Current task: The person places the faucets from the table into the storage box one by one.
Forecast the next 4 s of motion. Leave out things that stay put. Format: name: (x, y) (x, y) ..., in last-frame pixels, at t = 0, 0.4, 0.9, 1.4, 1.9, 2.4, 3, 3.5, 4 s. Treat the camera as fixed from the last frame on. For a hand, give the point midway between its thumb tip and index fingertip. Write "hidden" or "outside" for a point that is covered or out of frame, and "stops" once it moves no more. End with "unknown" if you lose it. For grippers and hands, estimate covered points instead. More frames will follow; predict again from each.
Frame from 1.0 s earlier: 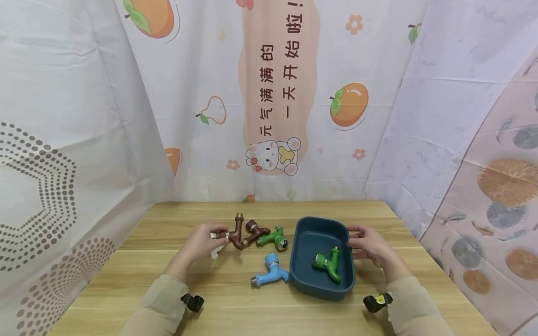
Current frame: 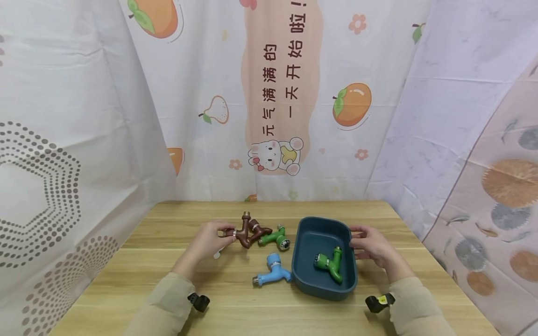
brown faucet: (242, 233) (248, 231) (254, 229) (260, 229) (266, 228) (272, 228) (277, 226) (283, 224) (289, 223)
left hand: (233, 235) (238, 233) (244, 231) (251, 230) (257, 230) (263, 229) (269, 226) (275, 224) (282, 224)

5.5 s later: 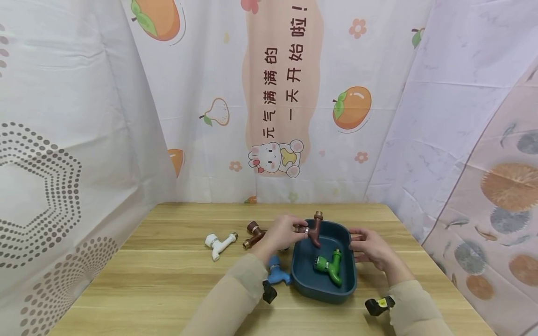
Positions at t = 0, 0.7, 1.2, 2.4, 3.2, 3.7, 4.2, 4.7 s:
brown faucet: (314, 232) (322, 235) (324, 237) (321, 248) stops
left hand: (307, 233) (316, 235) (319, 238) (322, 238) (313, 230) (304, 227) (287, 228) (271, 229)

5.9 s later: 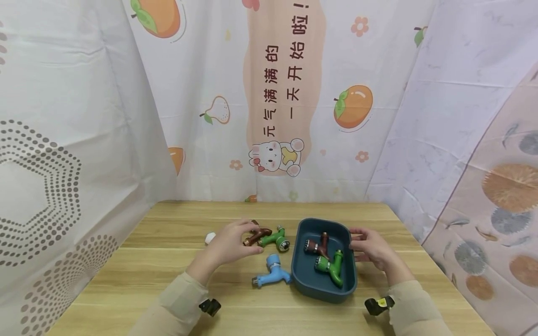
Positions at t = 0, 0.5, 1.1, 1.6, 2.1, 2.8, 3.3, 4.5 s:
left hand: (260, 242) (260, 248) (262, 257) (262, 264) (262, 270) (259, 271) (256, 273) (255, 278)

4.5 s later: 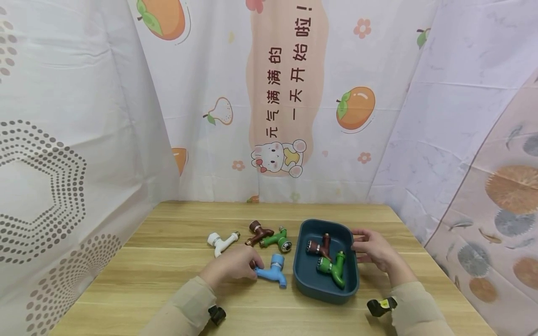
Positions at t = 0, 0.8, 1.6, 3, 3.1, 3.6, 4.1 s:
light blue faucet: (274, 273) (271, 263) (266, 248) (262, 242) (262, 242) (268, 241) (276, 238)
left hand: (257, 278) (254, 268) (249, 254) (246, 248) (246, 248) (252, 247) (260, 243)

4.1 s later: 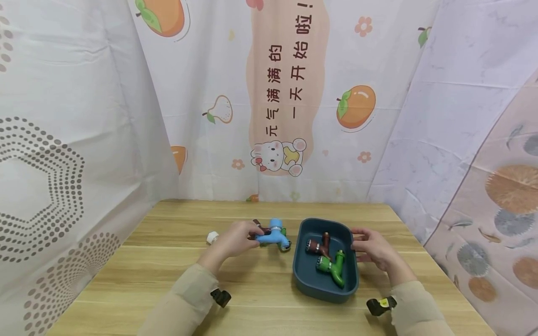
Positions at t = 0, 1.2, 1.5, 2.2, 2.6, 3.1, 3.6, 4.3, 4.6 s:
light blue faucet: (276, 237) (291, 227) (297, 226) (310, 224) (316, 224) (323, 225) (326, 227) (327, 234) (328, 240)
left hand: (260, 242) (277, 233) (283, 231) (296, 228) (302, 226) (309, 227) (312, 229) stops

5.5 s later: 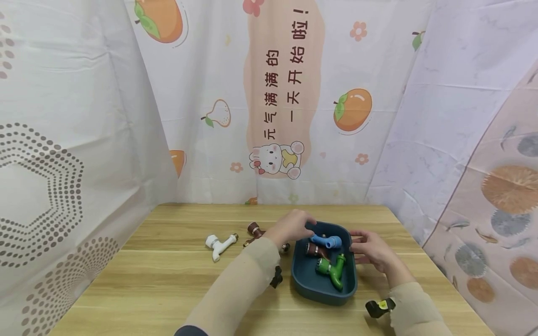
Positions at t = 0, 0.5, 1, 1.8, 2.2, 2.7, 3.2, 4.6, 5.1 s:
left hand: (314, 231) (306, 221) (294, 212) (267, 202) (255, 203) (245, 206) (235, 210) (216, 227) (214, 234)

